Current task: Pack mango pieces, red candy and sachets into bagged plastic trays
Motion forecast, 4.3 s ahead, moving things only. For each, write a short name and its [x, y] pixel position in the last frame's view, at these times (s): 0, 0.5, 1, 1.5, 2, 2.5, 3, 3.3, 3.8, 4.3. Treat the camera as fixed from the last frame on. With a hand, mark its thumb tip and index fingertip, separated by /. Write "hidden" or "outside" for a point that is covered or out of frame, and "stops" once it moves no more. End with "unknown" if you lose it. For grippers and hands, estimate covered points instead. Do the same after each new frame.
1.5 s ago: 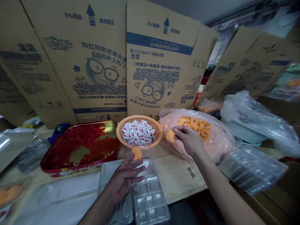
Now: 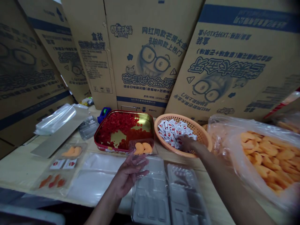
clear plastic tray: [142, 162] [138, 160] [140, 157] [136, 161] [128, 159] [118, 157] [103, 161] [104, 160] [104, 158] [105, 155]
orange mango piece: [139, 149] [134, 146] [135, 143] [131, 145] [121, 144] [110, 144] [93, 150] [93, 149] [94, 146] [95, 145]
orange mango piece: [147, 148] [142, 146] [142, 142] [138, 144] [128, 143] [118, 141] [102, 146] [102, 146] [102, 143] [103, 142]
white and red sachet: hidden hidden [146, 149] [131, 159] [124, 157] [113, 157] [95, 164] [95, 164] [96, 159] [96, 158]
white and red sachet: hidden hidden [152, 152] [140, 164] [138, 162] [128, 149] [110, 154] [111, 154] [111, 152] [112, 149]
red gummy candy: hidden hidden hidden hidden hidden hidden hidden hidden [105, 153] [108, 168]
left hand: [140, 168]/[137, 151] [136, 162]/[134, 149] [138, 167]/[135, 147] [132, 170]/[132, 147] [122, 166]/[122, 146] [110, 168]/[111, 148] [90, 175]/[92, 153] [90, 174]/[91, 152] [92, 168]/[95, 149] [93, 164]/[94, 151]
right hand: [184, 148]/[178, 140] [179, 145]/[177, 144] [149, 144]/[149, 145] [145, 143]/[143, 146] [134, 168]/[134, 163] [127, 146]/[128, 148] [123, 133]/[121, 135] [114, 131]/[114, 130] [106, 153]/[101, 153] [129, 144]/[126, 143]

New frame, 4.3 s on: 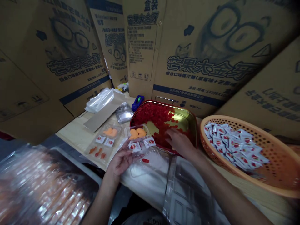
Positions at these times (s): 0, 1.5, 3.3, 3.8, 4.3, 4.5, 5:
orange mango piece: [134, 134] [134, 134] [136, 133] [134, 133] [128, 134] [128, 135] [133, 136]
white and red sachet: [150, 142] [151, 141] [151, 140] [149, 141] [144, 140] [144, 141] [150, 145]
red gummy candy: [146, 161] [147, 157] [148, 156] [145, 156] [141, 156] [140, 157] [146, 160]
orange-red gummy candy: hidden [150, 163] [141, 162] [139, 162] [134, 162] [134, 163] [138, 166]
orange-red gummy candy: hidden hidden hidden [165, 156] [161, 157] [159, 157] [155, 158]
left hand: [132, 152]/[132, 139] [135, 146]/[136, 137] [135, 144]/[137, 137] [133, 144]/[134, 138] [128, 144]/[129, 137] [127, 145]/[130, 137] [132, 146]/[134, 140]
right hand: [166, 141]/[163, 138] [153, 157]/[149, 155] [177, 144]/[175, 147] [175, 145]/[170, 145] [161, 159]/[160, 159] [165, 156]/[161, 153] [185, 156]/[184, 152]

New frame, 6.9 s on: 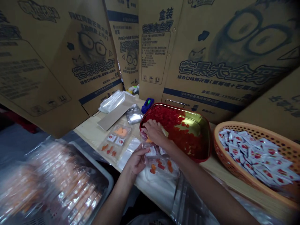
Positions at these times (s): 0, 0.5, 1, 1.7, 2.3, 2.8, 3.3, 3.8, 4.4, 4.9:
clear plastic tray: [157, 153] [161, 154] [187, 173] [229, 183] [240, 170] [232, 130] [230, 128] [226, 133] [216, 137] [217, 138]
orange mango piece: hidden [152, 136] [175, 146] [223, 150] [247, 144] [247, 114] [242, 112] [238, 117] [227, 117] [229, 120]
orange mango piece: hidden [161, 136] [187, 148] [241, 159] [264, 156] [257, 125] [253, 124] [249, 128] [237, 128] [238, 131]
white and red sachet: [150, 151] [152, 151] [174, 166] [214, 167] [228, 155] [220, 115] [213, 114] [210, 118] [200, 121] [202, 122]
white and red sachet: hidden [168, 150] [197, 170] [245, 186] [258, 179] [234, 137] [226, 135] [223, 139] [214, 141] [215, 143]
red gummy candy: [161, 166] [163, 168] [190, 192] [223, 197] [226, 180] hidden hidden hidden hidden hidden
orange-red gummy candy: [153, 169] [153, 171] [177, 194] [205, 190] [210, 167] hidden hidden hidden hidden hidden
orange-red gummy candy: [170, 166] [172, 169] [199, 192] [227, 203] [226, 190] hidden hidden hidden hidden hidden
clear plastic tray lid: [157, 153] [161, 154] [186, 173] [228, 183] [238, 169] [221, 127] [217, 125] [214, 129] [205, 133] [206, 134]
clear plastic bag: hidden hidden [142, 163] [159, 175] [180, 187] [184, 186] [184, 184] [185, 186] [182, 189] [181, 189]
left hand: [150, 149]/[151, 142] [151, 150]/[152, 141] [163, 152]/[169, 150] [160, 165]/[159, 165] [171, 158]/[167, 148] [170, 161]/[167, 161] [175, 167]/[165, 158] [170, 164]/[162, 158] [169, 163]/[161, 159] [167, 162]/[159, 157]
right hand: [143, 129]/[143, 127] [167, 138]/[166, 140] [192, 157]/[192, 154] [242, 172]/[238, 164] [260, 167]/[261, 160] [249, 130]/[248, 124] [242, 128]/[241, 123] [239, 132]/[237, 128] [230, 134]/[228, 132] [230, 137]/[229, 133]

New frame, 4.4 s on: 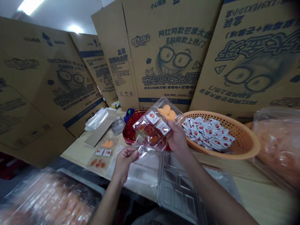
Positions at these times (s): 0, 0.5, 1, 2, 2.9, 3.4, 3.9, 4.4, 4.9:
clear plastic tray: [157, 124] [158, 124] [154, 133] [142, 154] [113, 176] [108, 159] [106, 151] stops
orange mango piece: [165, 111] [167, 112] [157, 117] [138, 134] [118, 155] hidden hidden hidden hidden
orange mango piece: [171, 116] [173, 118] [165, 120] [147, 134] [127, 157] hidden hidden hidden hidden
white and red sachet: [152, 117] [154, 117] [148, 129] [135, 152] [109, 174] hidden hidden hidden hidden
white and red sachet: [163, 128] [164, 129] [162, 135] [151, 151] [127, 178] hidden hidden hidden hidden
clear plastic tray lid: [157, 124] [158, 124] [155, 132] [143, 153] [118, 174] hidden hidden hidden hidden
clear plastic bag: [145, 166] [145, 166] [147, 170] [140, 166] [112, 178] [108, 161] [106, 151] stops
clear plastic tray: hidden hidden hidden hidden hidden [215, 196] [218, 205] [221, 205] [225, 199]
left hand: [138, 152]/[135, 152] [137, 152]/[133, 151] [137, 152]/[137, 149] [135, 149]/[138, 146] [114, 143]/[117, 141] unknown
right hand: [168, 121]/[169, 120] [169, 122]/[170, 120] [165, 126]/[166, 124] [150, 137]/[153, 132] [149, 138]/[150, 133] unknown

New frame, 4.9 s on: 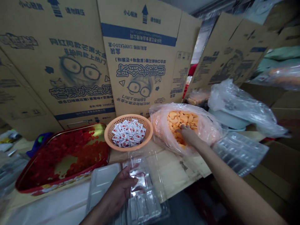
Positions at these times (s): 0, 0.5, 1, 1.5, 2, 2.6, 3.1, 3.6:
clear plastic tray: [143, 181] [143, 176] [143, 174] [139, 175] [134, 174] [107, 179] [97, 181] [95, 178]
orange mango piece: hidden [157, 138] [140, 155] [136, 155] [121, 157] [94, 164] [79, 167] [75, 166]
orange mango piece: hidden hidden hidden hidden [132, 152] [104, 158] [90, 159] [86, 160]
left hand: [140, 179]/[138, 166] [148, 174]/[144, 160] [143, 174]/[140, 161] [139, 174]/[137, 161] [123, 177]/[123, 162] [95, 188]/[98, 169] [80, 189]/[83, 172] [77, 188]/[80, 170]
right hand: [181, 133]/[176, 132] [155, 136]/[159, 132] [170, 130]/[168, 130] [182, 133]/[180, 133] [132, 149]/[133, 146] [126, 139]/[123, 137] [113, 138]/[115, 136] [125, 144]/[126, 142]

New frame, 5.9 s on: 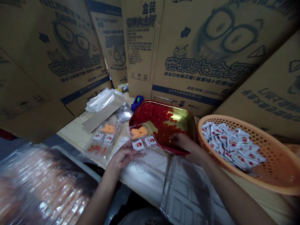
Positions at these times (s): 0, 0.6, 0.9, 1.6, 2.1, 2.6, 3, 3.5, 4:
clear plastic tray: [145, 146] [145, 146] [144, 145] [143, 145] [142, 145] [137, 147] [137, 146] [139, 148] [143, 148]
orange mango piece: [135, 133] [135, 134] [134, 133] [132, 133] [132, 133] [126, 134] [126, 134] [129, 135] [132, 136]
orange mango piece: [143, 131] [143, 131] [142, 131] [140, 131] [139, 131] [134, 131] [133, 132] [136, 132] [140, 134]
white and red sachet: [138, 145] [138, 145] [138, 144] [137, 143] [136, 143] [129, 145] [130, 145] [132, 146] [136, 147]
white and red sachet: [150, 141] [150, 140] [149, 140] [148, 140] [147, 139] [141, 140] [142, 140] [144, 141] [148, 143]
orange-red gummy candy: hidden [158, 153] [157, 151] [156, 150] [153, 151] [150, 151] [150, 151] [153, 153] [156, 155]
orange-red gummy candy: hidden hidden hidden [142, 161] [141, 161] [135, 163] [135, 164] [138, 164] [141, 166]
red gummy candy: hidden hidden hidden hidden hidden [141, 154] [141, 155] [143, 155] [147, 156]
left hand: [136, 153]/[138, 139] [137, 153]/[139, 138] [137, 153]/[139, 139] [135, 151]/[137, 139] [135, 151]/[136, 138] [129, 153]/[129, 140] [129, 154]/[129, 140] [131, 154]/[133, 140] [134, 155]/[135, 142]
right hand: [173, 141]/[171, 139] [157, 148]/[157, 145] [157, 146]/[156, 142] [162, 143]/[162, 145] [145, 157]/[143, 157] [153, 126]/[150, 126] [143, 122]/[144, 122] [151, 150]/[148, 147] [184, 161]/[185, 156]

